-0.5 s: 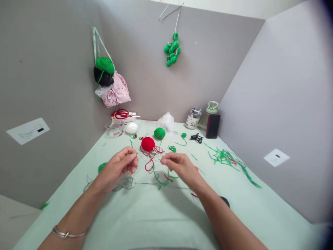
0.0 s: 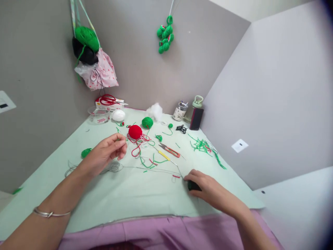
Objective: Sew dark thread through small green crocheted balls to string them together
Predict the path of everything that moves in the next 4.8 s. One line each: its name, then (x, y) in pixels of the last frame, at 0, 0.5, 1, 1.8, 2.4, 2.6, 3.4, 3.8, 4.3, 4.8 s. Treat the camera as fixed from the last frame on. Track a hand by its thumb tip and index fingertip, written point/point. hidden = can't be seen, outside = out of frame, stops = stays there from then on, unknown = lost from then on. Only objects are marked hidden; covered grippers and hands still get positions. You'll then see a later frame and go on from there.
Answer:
black thread spool: (194, 185) (193, 159) (193, 134) stops
length of dark thread: (116, 167) (115, 172) (102, 172) (94, 172) (94, 175) (94, 175) (104, 177) (106, 178) stops
left hand: (128, 141)/(124, 145) (130, 142)/(126, 147) (112, 141)/(108, 145) (147, 161)/(145, 166) (136, 152)/(134, 155) (145, 158)/(144, 161) (163, 164)/(163, 170) (165, 168)/(163, 173) (163, 166)/(163, 172) (165, 169)/(163, 178)
right hand: (192, 187)/(184, 183) (173, 148)/(169, 143) (150, 150)/(149, 155) (153, 159)/(152, 165) (165, 173)/(164, 175) (162, 173)/(161, 177) (167, 171)/(164, 170) (167, 169)/(167, 170) (168, 168)/(166, 166) (165, 169)/(167, 171)

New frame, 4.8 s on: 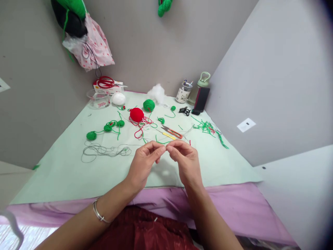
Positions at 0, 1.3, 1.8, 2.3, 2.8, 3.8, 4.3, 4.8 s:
length of dark thread: (108, 151) (108, 152) (107, 151) (174, 137) (178, 142) (204, 147) (171, 143) (218, 109)
left hand: (166, 146)/(164, 155) (165, 146)/(163, 151) (169, 146)/(168, 153) (143, 135)/(140, 141) (137, 124)/(135, 130) (141, 121)/(139, 127) (155, 122)/(152, 127) (135, 118)/(132, 124)
right hand: (166, 147)/(168, 148) (176, 142)/(176, 145) (169, 146)/(167, 145) (241, 124)/(237, 129) (228, 113)/(226, 116) (214, 122)/(214, 121) (177, 120)/(176, 125) (252, 109)/(252, 114)

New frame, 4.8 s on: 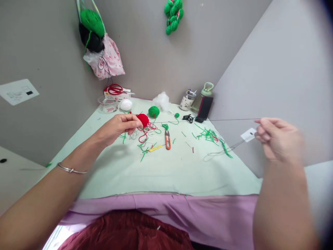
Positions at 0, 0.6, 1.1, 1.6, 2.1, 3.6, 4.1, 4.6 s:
length of dark thread: (219, 120) (175, 152) (192, 148) (202, 151) (217, 140) (226, 141) (215, 128) (205, 129)
left hand: (142, 124)/(139, 129) (157, 134)/(154, 138) (129, 131)/(138, 127) (114, 119)/(116, 112) (74, 111)/(72, 107) (78, 126)/(71, 126) (80, 127)/(70, 130) (57, 118)/(53, 132)
right hand: (254, 120)/(254, 125) (164, 136)/(164, 140) (217, 123)/(220, 126) (236, 131)/(245, 128) (281, 133)/(291, 132) (281, 133)/(293, 129) (280, 130)/(288, 137) (283, 131)/(293, 136)

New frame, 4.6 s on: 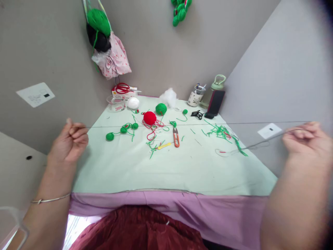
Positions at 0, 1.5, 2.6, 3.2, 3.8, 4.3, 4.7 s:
length of dark thread: (219, 125) hidden (200, 149) (206, 149) (209, 151) (213, 149) (198, 145)
sewing needle: hidden hidden (221, 116) (258, 114) (269, 118) (250, 117) (200, 125)
left hand: (71, 118)/(68, 131) (148, 139)/(149, 141) (150, 143)/(150, 141) (161, 144)/(158, 143) (184, 134)/(187, 136) (191, 139)/(193, 141) (181, 131)/(177, 130)

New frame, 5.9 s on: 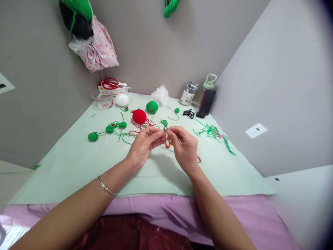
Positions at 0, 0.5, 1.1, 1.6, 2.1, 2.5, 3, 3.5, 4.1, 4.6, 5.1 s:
right hand: (169, 132)/(167, 135) (173, 131)/(172, 136) (169, 134)/(169, 140) stops

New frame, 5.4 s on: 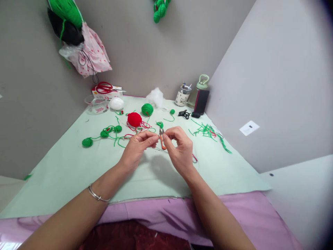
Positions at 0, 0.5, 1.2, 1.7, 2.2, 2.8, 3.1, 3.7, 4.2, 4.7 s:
right hand: (166, 135)/(165, 141) (165, 135)/(164, 139) (165, 134)/(162, 137) (164, 134)/(162, 137) (164, 134)/(162, 138) (164, 135)/(162, 140) (164, 134)/(162, 139) (163, 135)/(162, 141) (159, 137)/(158, 139) (163, 136)/(160, 138)

